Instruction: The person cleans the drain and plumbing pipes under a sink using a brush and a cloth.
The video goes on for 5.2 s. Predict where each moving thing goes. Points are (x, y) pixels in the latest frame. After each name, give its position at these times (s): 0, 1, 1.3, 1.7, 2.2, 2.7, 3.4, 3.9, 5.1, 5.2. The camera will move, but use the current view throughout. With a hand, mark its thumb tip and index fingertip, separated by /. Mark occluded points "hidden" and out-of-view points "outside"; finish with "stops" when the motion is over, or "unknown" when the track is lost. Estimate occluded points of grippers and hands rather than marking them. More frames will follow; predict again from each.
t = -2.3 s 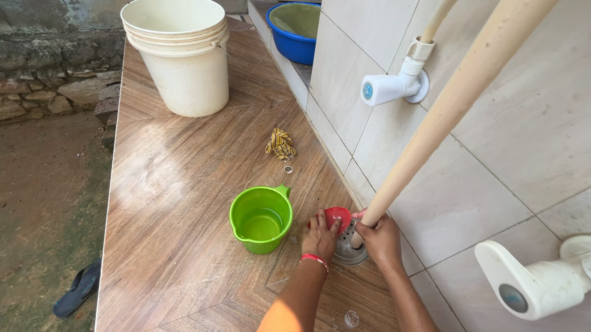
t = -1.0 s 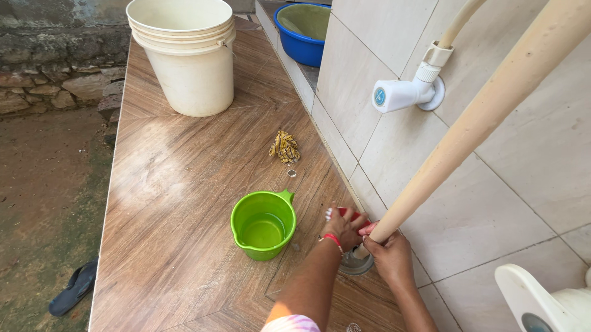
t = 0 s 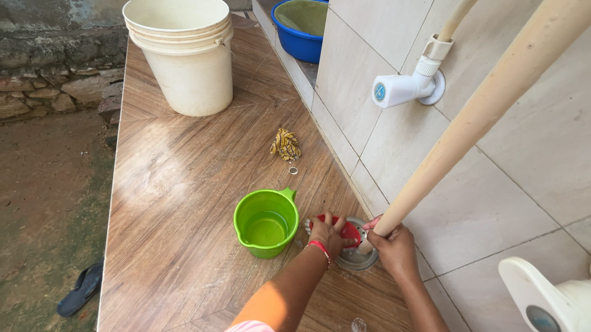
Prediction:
red scrub brush with white bristles: (334, 230) (337, 244) (333, 222) (337, 248) (331, 224) (341, 250) (340, 241) (334, 233) (343, 224) (343, 225)
left hand: (329, 268)/(355, 243) (339, 263)/(353, 252) (342, 243)/(351, 229) (344, 268)/(355, 252) (344, 239)/(350, 224) (343, 266)/(347, 253) (341, 254)/(347, 242) (334, 243)/(339, 232) (341, 237)/(354, 219) (341, 236)/(352, 218)

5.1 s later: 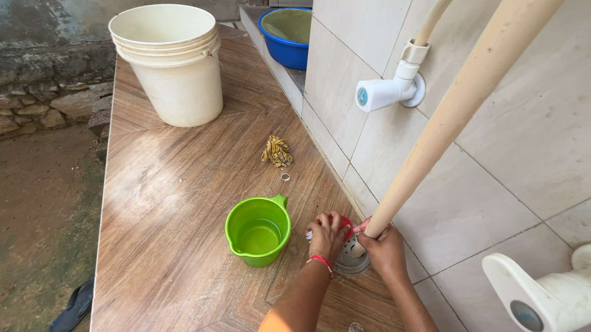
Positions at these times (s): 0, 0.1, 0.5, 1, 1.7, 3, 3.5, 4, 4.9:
red scrub brush with white bristles: (334, 230) (334, 231) (331, 254) (334, 225) (337, 258) (331, 245) (334, 241) (327, 245) (332, 256)
left hand: (333, 243)/(345, 224) (333, 242)/(343, 223) (330, 270)/(339, 246) (333, 234)/(339, 219) (334, 275)/(346, 258) (328, 261)/(331, 244) (335, 253)/(340, 234) (326, 254)/(334, 240) (331, 273)/(347, 254)

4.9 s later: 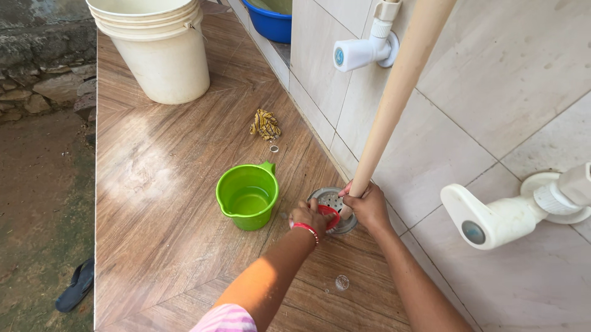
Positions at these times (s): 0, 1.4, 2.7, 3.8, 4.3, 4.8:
red scrub brush with white bristles: (320, 218) (319, 195) (327, 200) (323, 210) (333, 226) (329, 225)
left hand: (320, 233)/(335, 216) (316, 208)/(329, 189) (327, 211)/(341, 197) (321, 223)/(335, 207) (333, 233)/(350, 221) (327, 241)/(343, 218)

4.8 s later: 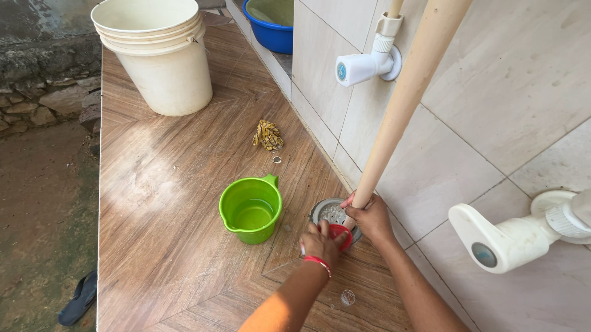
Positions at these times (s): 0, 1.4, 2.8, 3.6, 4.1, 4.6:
red scrub brush with white bristles: (332, 239) (348, 252) (365, 241) (367, 239) (379, 236) (370, 238)
left hand: (330, 256)/(347, 232) (356, 287)/(326, 233) (372, 206)/(364, 205) (371, 207)/(360, 207) (371, 209)/(364, 208) (371, 211)/(364, 209)
right hand: (347, 210)/(348, 205) (342, 241)/(353, 234) (360, 231)/(356, 220) (359, 232)/(354, 224) (368, 227)/(363, 216) (361, 233)/(360, 232)

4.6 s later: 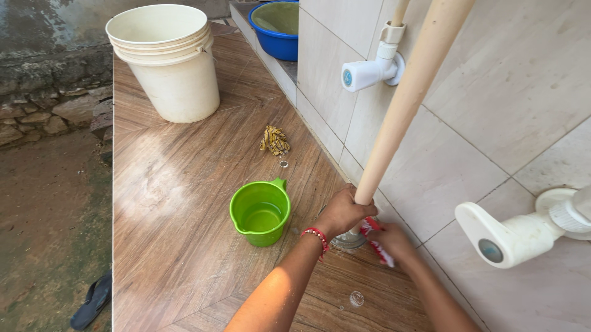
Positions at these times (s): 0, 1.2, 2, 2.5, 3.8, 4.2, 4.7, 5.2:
red scrub brush with white bristles: (376, 240) (369, 230) (374, 233) (368, 243) (381, 241) (377, 231) (372, 233) (383, 242)
right hand: (367, 234)/(366, 234) (363, 231)/(367, 220) (360, 239)/(374, 221) (353, 248)/(370, 233) (367, 247)/(382, 232) (365, 235)/(378, 226) (360, 235)/(377, 224) (369, 247)/(384, 236)

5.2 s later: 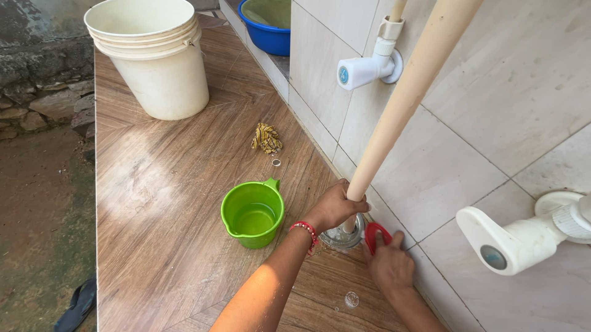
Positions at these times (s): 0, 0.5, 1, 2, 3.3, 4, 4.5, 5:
red scrub brush with white bristles: (378, 240) (380, 241) (368, 230) (382, 246) (407, 280) (389, 259) (402, 276) (377, 234)
left hand: (368, 208)/(360, 207) (369, 206)/(361, 203) (369, 204)/(361, 195) (372, 205)/(362, 202) (378, 203)/(368, 204) stops
right hand: (364, 245)/(379, 233) (367, 248)/(382, 234) (357, 237)/(370, 222) (372, 255)/(386, 239) (398, 292)/(411, 271) (380, 271)/(393, 251) (393, 287)/(405, 268) (365, 242)/(378, 225)

